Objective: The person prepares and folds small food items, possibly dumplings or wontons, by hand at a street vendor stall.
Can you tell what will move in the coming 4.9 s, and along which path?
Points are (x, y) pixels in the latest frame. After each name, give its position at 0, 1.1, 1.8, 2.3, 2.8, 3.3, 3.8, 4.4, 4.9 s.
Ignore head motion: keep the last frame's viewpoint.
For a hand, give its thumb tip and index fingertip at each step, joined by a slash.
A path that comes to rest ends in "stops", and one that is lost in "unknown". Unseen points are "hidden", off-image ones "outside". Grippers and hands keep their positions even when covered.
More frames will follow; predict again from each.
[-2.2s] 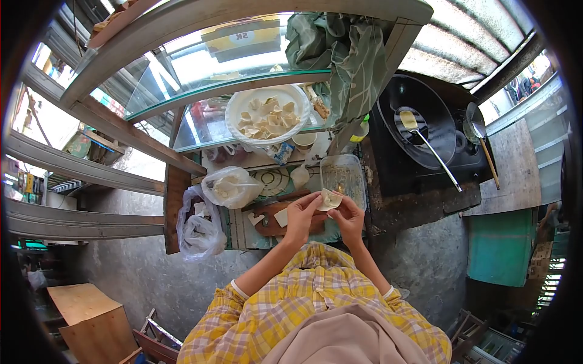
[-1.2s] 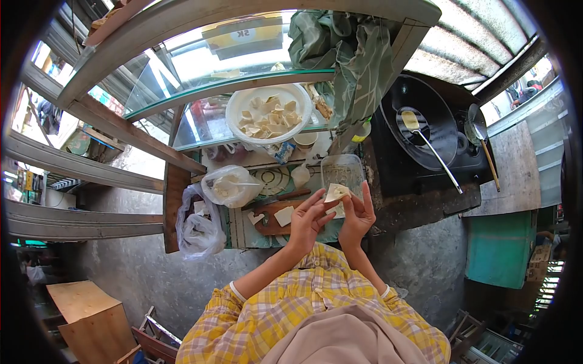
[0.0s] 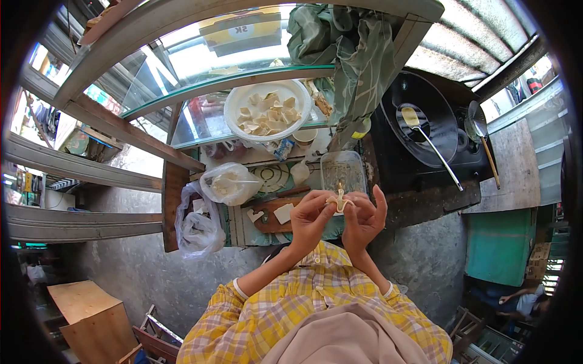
small metal spoon: (340, 187) (340, 187) (340, 187) (340, 187) (358, 189) (352, 198) (357, 203) (358, 205) (357, 209)
left hand: (333, 208)/(335, 195) (250, 169)/(246, 158) (269, 203)/(265, 197) (285, 220)/(279, 209) (285, 220)/(279, 211) (284, 220)/(277, 211) (284, 219)/(278, 211) (284, 219)/(276, 212) (288, 220)/(283, 215)
right hand: (343, 206)/(374, 185) (271, 111)/(276, 95) (296, 136)/(295, 118) (343, 228)/(346, 207) (359, 189)/(359, 190) (349, 193)/(349, 196) (364, 197)/(358, 201) (370, 199)/(362, 203) (371, 208)/(364, 208)

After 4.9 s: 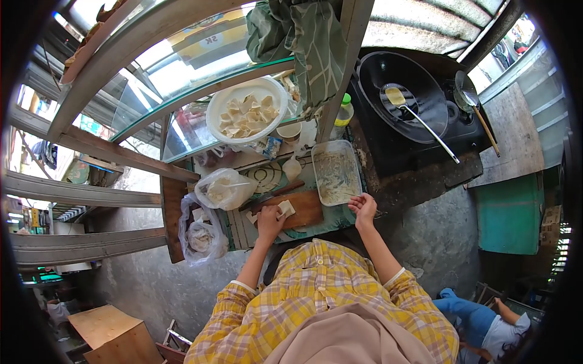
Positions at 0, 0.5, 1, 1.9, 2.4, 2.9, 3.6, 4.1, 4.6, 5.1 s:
small metal spoon: (347, 196) (363, 182) (369, 188) (359, 181) (363, 180) (365, 186) (366, 186) (339, 194) (333, 182) (333, 182)
square wonton wrapper: (286, 208) (313, 195) (337, 180) (328, 174) (330, 175) (335, 181) (328, 185) (315, 181) (328, 197) (329, 195)
left hand: (285, 217)/(280, 213) (312, 201)/(311, 191) (323, 178)/(329, 173) (314, 175)/(321, 168) (316, 176)/(323, 169) (316, 181)/(328, 177) (312, 182)/(323, 178) (299, 179)/(308, 173) (317, 191)/(323, 187) (310, 191)/(316, 186)
right hand: (366, 193)/(360, 195) (394, 194)/(389, 196) (404, 191)/(398, 196) (407, 195)/(393, 189) (409, 195)/(393, 192) (400, 195)/(396, 202) (402, 197)/(398, 203) (345, 213)/(343, 202) (335, 202)/(345, 173) (334, 198)/(347, 175)

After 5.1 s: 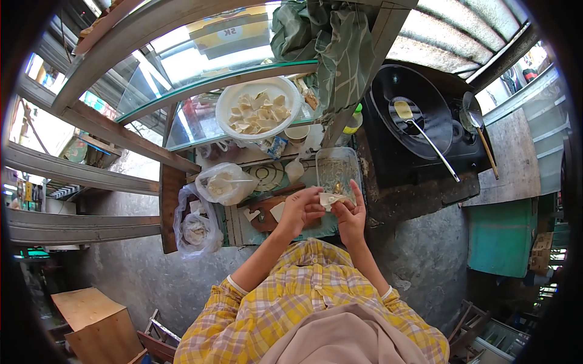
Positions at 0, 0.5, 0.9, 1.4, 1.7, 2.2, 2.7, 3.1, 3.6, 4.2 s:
square wonton wrapper: (332, 200) (334, 184) (335, 186) (341, 187) (337, 194) (322, 201) (302, 203) (278, 183) hidden hidden
left hand: (315, 194)/(321, 190) (328, 194)/(330, 181) (326, 189)/(330, 179) (332, 196)/(332, 185) (329, 200)/(330, 188) (314, 207)/(313, 197) (297, 208)/(293, 198) (272, 193)/(268, 181) (224, 186)/(225, 182) (222, 188)/(223, 185)
right hand: (337, 204)/(351, 182) (344, 192)/(361, 165) (346, 192)/(370, 162) (347, 191)/(380, 167) (340, 198)/(380, 167) (326, 204)/(365, 164) (305, 203)/(339, 186) (283, 182)/(304, 154) (245, 85)/(249, 72) (250, 77)/(247, 67)

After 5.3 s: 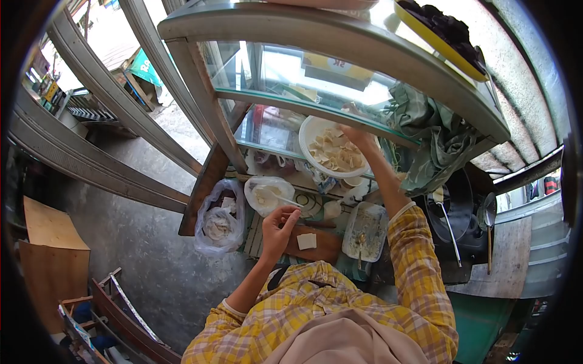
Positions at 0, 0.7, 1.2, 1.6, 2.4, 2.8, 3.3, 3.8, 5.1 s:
clear plastic filling container: (365, 231) (365, 231) (365, 231) (365, 231) (365, 231) (374, 234) (377, 235) (384, 237) (384, 237)
small metal spoon: (360, 250) (360, 250) (379, 243) (372, 247) (365, 252) (371, 256) (366, 257) (368, 258) (396, 247)
square wonton wrapper: (307, 241) (307, 241) (307, 241) (307, 241) (307, 241) (307, 241) (308, 242) (329, 257) (358, 246)
left hand: (297, 213)/(298, 210) (304, 249)/(303, 236) (305, 248)/(304, 238) (305, 249)/(306, 241) (306, 247)/(306, 242) (306, 249)/(305, 242) (307, 252)/(306, 245) (327, 260)/(340, 244) (360, 253)/(364, 240)
right hand: (340, 121)/(345, 107) (363, 275)/(370, 256) (387, 247)/(382, 248) (379, 246)/(376, 248) (371, 249)/(369, 250) (379, 258)/(371, 259) (373, 260)/(367, 261) (381, 262)/(372, 263) (420, 271)/(413, 267)

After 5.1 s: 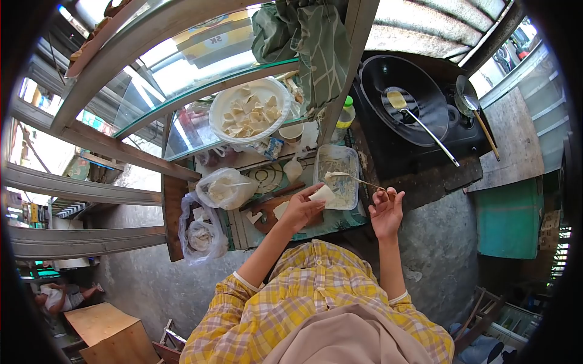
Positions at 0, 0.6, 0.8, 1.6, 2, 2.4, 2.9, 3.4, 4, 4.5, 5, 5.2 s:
small metal spoon: (356, 179) (360, 190) (360, 191) (358, 189) (358, 189) (361, 187) (325, 206) stops
square wonton wrapper: (322, 195) (332, 190) (332, 189) (330, 189) (329, 191) (290, 180) (321, 190) (319, 193) (323, 190) (321, 184) stops
left hand: (321, 202)/(323, 187) (317, 187)/(326, 181) (318, 186)/(326, 180) (311, 187)/(323, 183) (311, 189)/(322, 182) (278, 179)/(285, 172) (310, 185)/(316, 179) (311, 187)/(316, 183) (308, 191)/(314, 184) (316, 192)/(320, 181) (314, 186)/(322, 181) (313, 185)/(320, 180)
right hand: (402, 192)/(389, 192) (387, 195)/(386, 202) (387, 195)/(385, 201) (396, 194)/(391, 202) (399, 195)/(393, 203) (387, 200)/(379, 203) (330, 204)/(337, 178) (321, 205)/(343, 171) (330, 195)/(348, 170) (331, 188)/(357, 161) (334, 185)/(365, 156) (333, 186)/(375, 154)

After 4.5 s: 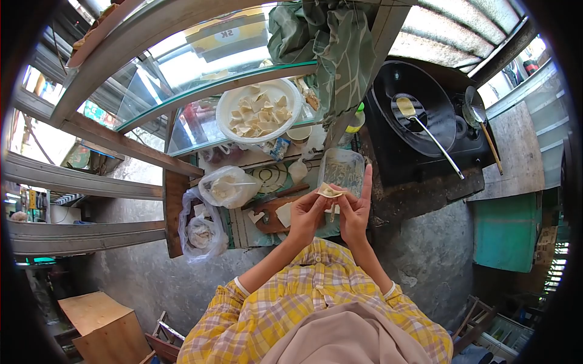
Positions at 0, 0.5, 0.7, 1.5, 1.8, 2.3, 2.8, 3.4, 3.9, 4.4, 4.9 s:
small metal spoon: (332, 212) (332, 212) (332, 212) (332, 212) (332, 212) (332, 212) (332, 212) (332, 212) (340, 197) (340, 201) (345, 208)
square wonton wrapper: (330, 191) (337, 190) (336, 192) (321, 197) (288, 194) hidden hidden hidden hidden hidden hidden
square wonton wrapper: (284, 214) (284, 214) (284, 214) (284, 214) (284, 214) (284, 214) (284, 214) (284, 214) (289, 213) (309, 224) (326, 232)
left hand: (324, 198)/(329, 188) (323, 194)/(332, 189) (324, 193)/(330, 188) (316, 201)/(312, 191) (286, 197)/(280, 190) (208, 183)/(215, 176) (218, 189)/(227, 185) (281, 218)/(273, 205) (288, 223)/(282, 211) (305, 227)/(303, 225) (318, 233)/(317, 232)
right hand: (340, 196)/(367, 169) (344, 195)/(375, 165) (343, 196)/(386, 164) (324, 200)/(359, 178) (292, 196)/(315, 166) (243, 89)/(245, 78) (275, 76)/(264, 66) (338, 211)/(330, 198) (337, 205)/(338, 203) (352, 205)/(350, 204) (353, 207)/(348, 212)

